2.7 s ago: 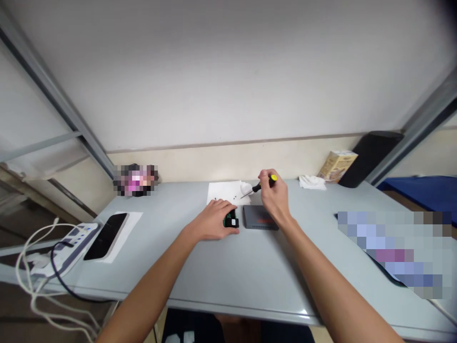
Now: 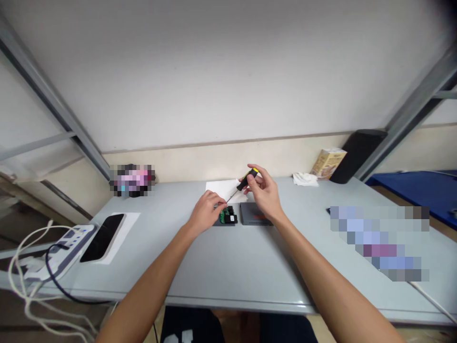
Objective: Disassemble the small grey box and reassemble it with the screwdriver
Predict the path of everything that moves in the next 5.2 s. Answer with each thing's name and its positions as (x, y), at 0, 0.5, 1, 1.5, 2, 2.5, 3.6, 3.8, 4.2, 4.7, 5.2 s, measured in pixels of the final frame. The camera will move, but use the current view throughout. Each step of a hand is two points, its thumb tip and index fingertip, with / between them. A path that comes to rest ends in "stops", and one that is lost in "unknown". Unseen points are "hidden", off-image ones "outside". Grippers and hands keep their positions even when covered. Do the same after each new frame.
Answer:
black and yellow screwdriver: (243, 184) (241, 189) (240, 190) (238, 192) (237, 193) (240, 193) (237, 193) (243, 195) stops
left hand: (227, 204)/(228, 208) (232, 228)/(231, 210) (232, 227)/(233, 209) (233, 228)/(233, 209) (233, 228)/(233, 208) (233, 227)/(235, 208) (234, 226)/(227, 217) stops
right hand: (249, 175)/(248, 167) (242, 184)/(240, 175) (241, 185)/(238, 177) (237, 188)/(235, 182) (233, 190)/(238, 188) (231, 185)/(235, 188) (244, 175)/(236, 184) (243, 177)/(248, 186) (243, 178)/(248, 187) (244, 179)/(245, 185) (245, 176)/(243, 182)

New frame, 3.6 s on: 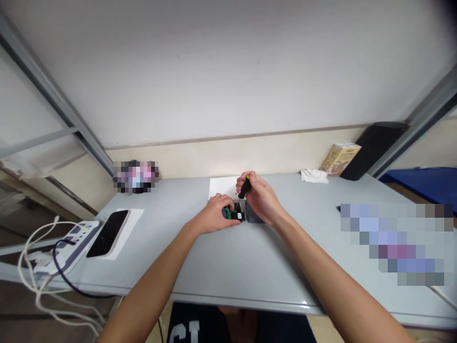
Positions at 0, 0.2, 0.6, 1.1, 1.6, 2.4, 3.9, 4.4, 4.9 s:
right hand: (252, 171)/(243, 181) (250, 174)/(254, 183) (250, 174)/(255, 184) (251, 175)/(252, 182) (253, 172)/(250, 178) (238, 171)/(242, 179) (246, 169)/(241, 175) (243, 175)/(248, 177) (245, 172)/(249, 177)

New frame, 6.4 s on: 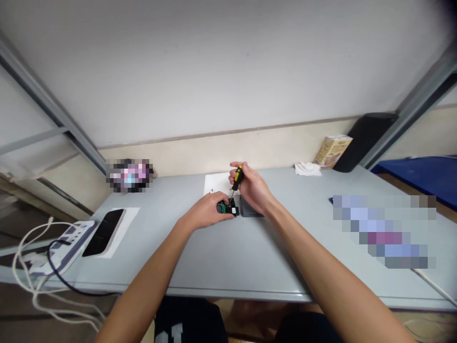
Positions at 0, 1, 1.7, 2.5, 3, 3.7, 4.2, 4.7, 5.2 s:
black and yellow screwdriver: (236, 181) (235, 186) (237, 183) (237, 183) (233, 184) (248, 176) (248, 174) (239, 178) (237, 175)
left hand: (233, 217)/(229, 209) (233, 217)/(233, 203) (233, 218)/(234, 199) (233, 217)/(233, 202) (233, 217)/(227, 206) (233, 216)/(227, 207) (228, 201)/(226, 193) (217, 192)/(220, 195) (214, 191)/(220, 193)
right hand: (243, 161)/(233, 168) (231, 175)/(234, 177) (245, 160)/(227, 169) (240, 163)/(231, 167) (232, 171)/(230, 175) (254, 162)/(258, 173) (256, 164)/(254, 172) (250, 166)/(246, 172) (245, 165)/(242, 170)

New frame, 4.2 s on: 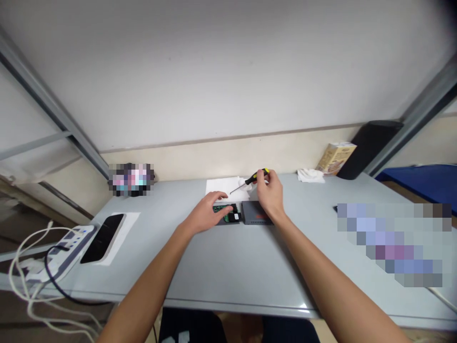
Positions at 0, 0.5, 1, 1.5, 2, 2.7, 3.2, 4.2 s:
black and yellow screwdriver: (251, 180) (242, 183) (239, 181) (232, 188) (229, 189) (217, 190) (221, 193) (223, 191)
left hand: (230, 207)/(228, 199) (218, 198)/(221, 200) (216, 196)/(221, 199) (211, 194)/(212, 204) (216, 199)/(214, 210) stops
right hand: (259, 170)/(257, 177) (252, 172)/(248, 178) (248, 171)/(245, 176) (236, 180)/(236, 184) (232, 183)/(233, 185) (208, 180)/(216, 179) (217, 174)/(223, 181) (219, 174)/(226, 180)

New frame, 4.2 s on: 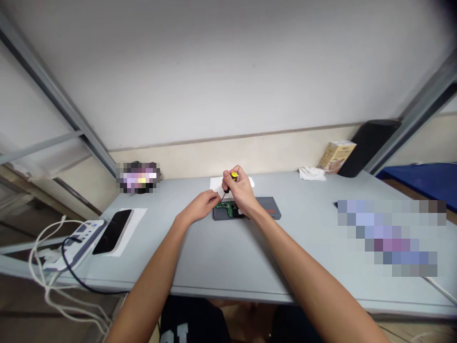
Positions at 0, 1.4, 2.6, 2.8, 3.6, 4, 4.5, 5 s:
black and yellow screwdriver: (228, 187) (228, 187) (227, 186) (228, 184) (231, 187) (248, 184) (245, 183) (244, 184)
left hand: (220, 198)/(217, 207) (219, 199)/(218, 205) (219, 200)/(216, 207) (219, 200)/(218, 207) (216, 203)/(221, 206) (223, 201)/(229, 200) (233, 213)/(236, 201) (240, 220)/(239, 201)
right hand: (224, 170)/(229, 176) (230, 165)/(228, 176) (225, 169)/(229, 176) (236, 163)/(226, 172) (231, 167)/(237, 175) (251, 157)/(254, 173) (244, 161)/(243, 174) (244, 162)/(242, 176)

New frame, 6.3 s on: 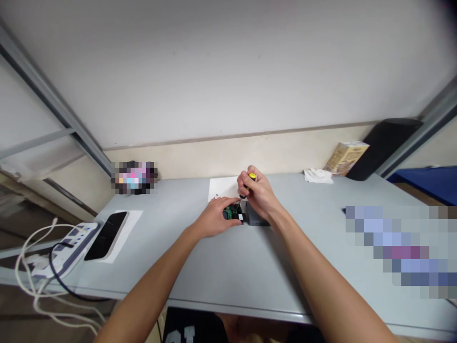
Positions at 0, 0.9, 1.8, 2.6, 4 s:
left hand: (240, 223)/(241, 202) (240, 223)/(239, 205) (241, 225)/(237, 210) (241, 226)/(233, 218) (238, 225)/(236, 217)
right hand: (241, 171)/(248, 178) (241, 172)/(244, 179) (245, 168)/(246, 179) (241, 175)/(247, 181) (231, 177)/(237, 180)

